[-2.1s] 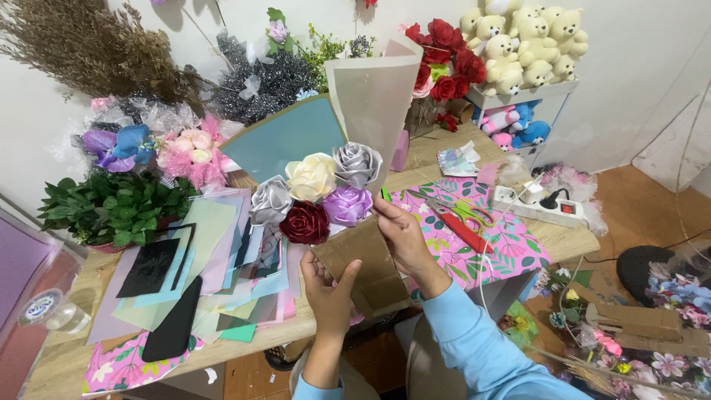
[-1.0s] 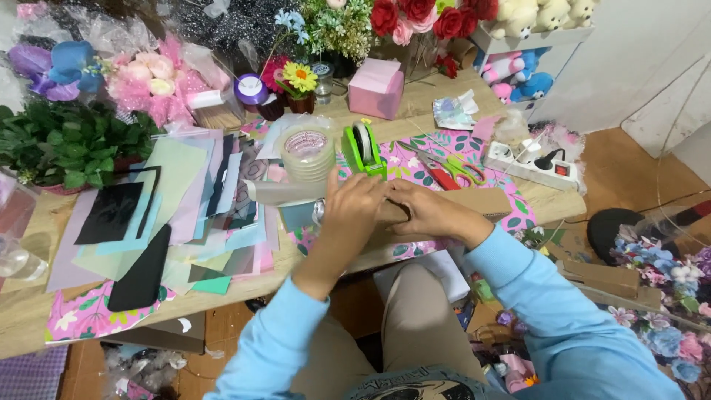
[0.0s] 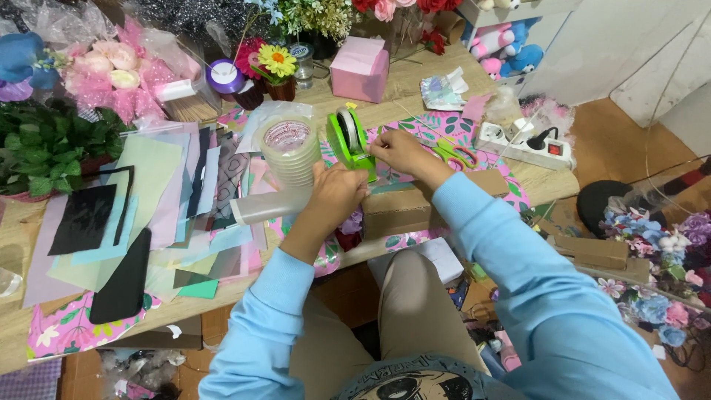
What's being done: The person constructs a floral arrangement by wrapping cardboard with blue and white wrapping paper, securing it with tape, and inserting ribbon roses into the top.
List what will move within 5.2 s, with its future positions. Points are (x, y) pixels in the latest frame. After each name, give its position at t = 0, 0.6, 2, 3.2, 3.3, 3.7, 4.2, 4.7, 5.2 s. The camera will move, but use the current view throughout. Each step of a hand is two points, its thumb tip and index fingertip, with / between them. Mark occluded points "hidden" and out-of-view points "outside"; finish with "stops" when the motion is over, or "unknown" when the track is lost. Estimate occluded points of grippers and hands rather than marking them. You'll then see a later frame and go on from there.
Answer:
ribbon rose bouquet on cardboard base with blue and white paper: (367, 208) (366, 209) (374, 214) (372, 216) (372, 217) (373, 220) (382, 236) (379, 241) (378, 241)
left hand: (362, 194)/(359, 194) (365, 194)/(362, 193) (389, 223)/(369, 203) (378, 223)/(366, 204) (377, 225)/(366, 205) (385, 241)/(370, 217) (386, 246)/(379, 250) (382, 245)/(377, 246) (390, 255)/(381, 249)
right hand: (368, 151)/(371, 153) (361, 143)/(370, 147) (386, 239)/(397, 246) (366, 168)/(371, 173) (366, 171)/(374, 175) (365, 175)/(368, 179) (371, 198)/(369, 201) (366, 213)/(370, 213) (377, 216)/(371, 221)

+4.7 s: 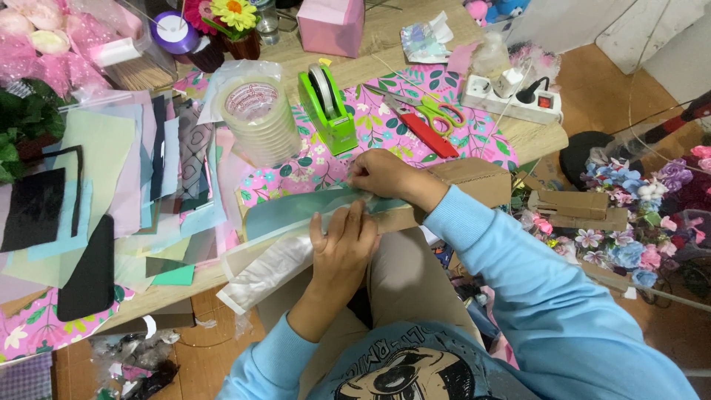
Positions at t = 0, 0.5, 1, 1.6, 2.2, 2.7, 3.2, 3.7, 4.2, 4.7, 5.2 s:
ribbon rose bouquet on cardboard base with blue and white paper: (367, 213) (367, 215) (374, 210) (375, 208) (377, 204) (373, 205) (382, 222) (371, 229) (370, 226) (370, 226) (362, 224)
left hand: (370, 220)/(365, 221) (379, 229)/(369, 223) (382, 228)/(373, 222) (374, 237)/(370, 179) (366, 229)/(369, 170) (376, 232)/(367, 171) (393, 255)/(395, 232) (361, 260)/(370, 244) (351, 232)/(344, 219) (356, 279)/(343, 218) (389, 274)/(360, 232)
right hand: (351, 183)/(355, 183) (363, 187)/(357, 193) (361, 176)/(372, 199) (382, 233)/(375, 206) (372, 216)/(372, 191) (387, 234)/(376, 212) (386, 239)/(391, 226) (374, 246)/(378, 242) (371, 237)/(364, 239) (370, 239)/(364, 245) (363, 236)/(372, 215)

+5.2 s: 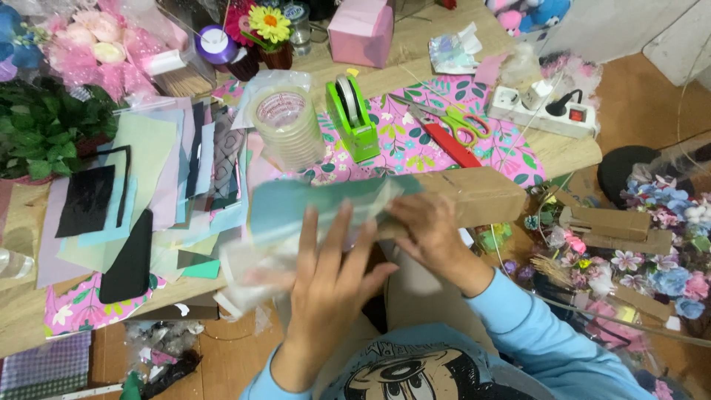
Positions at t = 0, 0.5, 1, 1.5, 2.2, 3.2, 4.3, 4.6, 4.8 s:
ribbon rose bouquet on cardboard base with blue and white paper: (372, 214) (292, 151) (259, 89) (245, 106) (247, 100) stops
pale green wrapping paper sheet: (142, 172) (142, 172) (142, 172) (142, 172) (161, 162) (137, 169) (253, 187) (233, 174) (202, 154)
pale pink wrapping paper sheet: (173, 166) (173, 166) (173, 166) (173, 166) (173, 166) (173, 166) (173, 166) (164, 161) (158, 171)
left hand: (398, 267)/(372, 224) (349, 198)/(285, 150) (319, 150)/(267, 120) (322, 166)/(265, 137) (179, 189)/(175, 189) (199, 217)/(206, 198) (202, 220)/(185, 207) (183, 208)/(191, 222) (156, 199)/(161, 198)
right hand: (376, 230)/(386, 210) (350, 153)/(367, 113) (327, 178)/(337, 131) (338, 190)/(355, 138) (361, 179)/(365, 145) (358, 209)/(362, 187) (350, 226)/(338, 218) (326, 214)/(314, 203) (288, 190)/(288, 183)

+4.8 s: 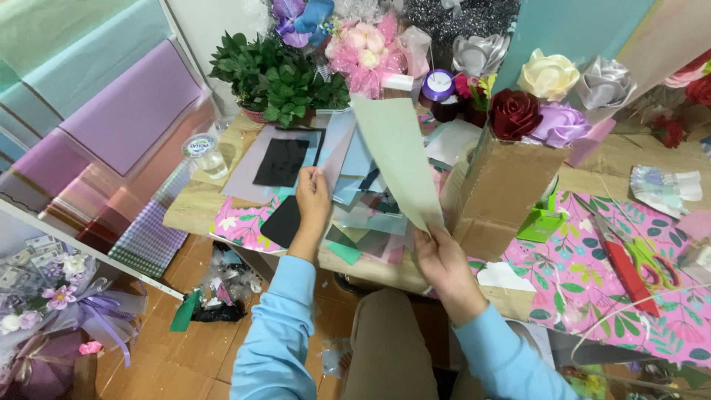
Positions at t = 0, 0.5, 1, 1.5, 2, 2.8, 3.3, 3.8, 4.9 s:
pale green wrapping paper sheet: (400, 161) (400, 164) (414, 186) stops
pale pink wrapping paper sheet: (334, 153) (345, 153) (466, 268) (451, 268) (459, 296) (462, 299) (464, 278) (426, 271) (434, 255)
left hand: (317, 172)/(320, 173) (335, 173)/(342, 165) (396, 282)/(373, 250) (415, 270)/(418, 241) (438, 297)/(445, 269) (435, 276)/(423, 251) (474, 294)/(451, 247) (433, 278)/(434, 230) (447, 279)/(443, 265)
right hand: (428, 222)/(426, 216) (412, 208)/(430, 191) (461, 263)/(447, 239) (472, 290)/(500, 242) (438, 330)/(435, 283) (448, 319)/(433, 278) (443, 302)/(459, 260) (454, 298)/(454, 278) (456, 282)/(462, 263)

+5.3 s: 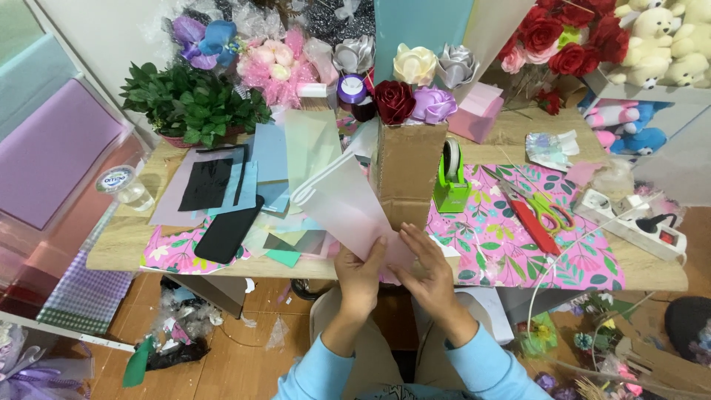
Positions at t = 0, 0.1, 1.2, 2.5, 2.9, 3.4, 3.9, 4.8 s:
pale pink wrapping paper sheet: (355, 220) (351, 213) (360, 197) (354, 177) (338, 173) (318, 168) (385, 159) (311, 154)
left hand: (384, 240)/(377, 230) (386, 240)/(380, 230) (387, 237)/(377, 225) (373, 232)/(361, 229) (372, 233)/(358, 231) (386, 236)/(372, 222) (383, 236)/(381, 221) (358, 219)/(361, 210)
right hand: (390, 265)/(402, 233) (387, 268)/(398, 232) (400, 245)/(400, 244) (373, 229)/(375, 222) (377, 232)/(375, 228) (386, 236)/(380, 221) (390, 244)/(382, 225) (429, 188)/(465, 154)

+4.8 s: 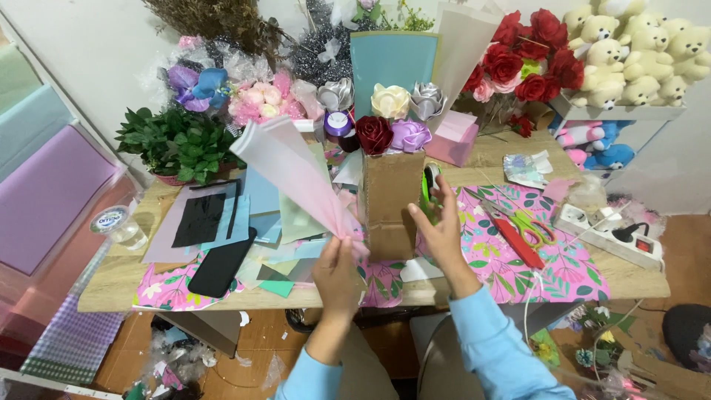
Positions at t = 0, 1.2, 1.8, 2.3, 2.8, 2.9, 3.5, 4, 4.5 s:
ribbon rose bouquet on cardboard base with blue and white paper: (392, 150) (392, 174) (393, 175) (404, 178) (390, 186) (389, 186) (399, 191) (393, 194) (390, 193)
pale pink wrapping paper sheet: (298, 182) (317, 99) (314, 101) (288, 111) (248, 98) (253, 95) (197, 107) (317, 125) (310, 119)
left hand: (345, 241)/(347, 232) (358, 175)/(354, 162) (351, 180)/(350, 168) (353, 173)/(355, 161) (332, 174)/(333, 158) (339, 173)/(338, 158) (307, 181)/(310, 167) (350, 202)/(351, 191) (347, 199)/(350, 185)
right hand: (409, 208)/(439, 175) (395, 223)/(412, 180) (395, 224)/(412, 181) (397, 226)/(406, 198) (394, 235)/(406, 195) (393, 235)/(405, 194) (400, 235)/(407, 207) (393, 241)/(404, 223) (390, 240)/(400, 213)

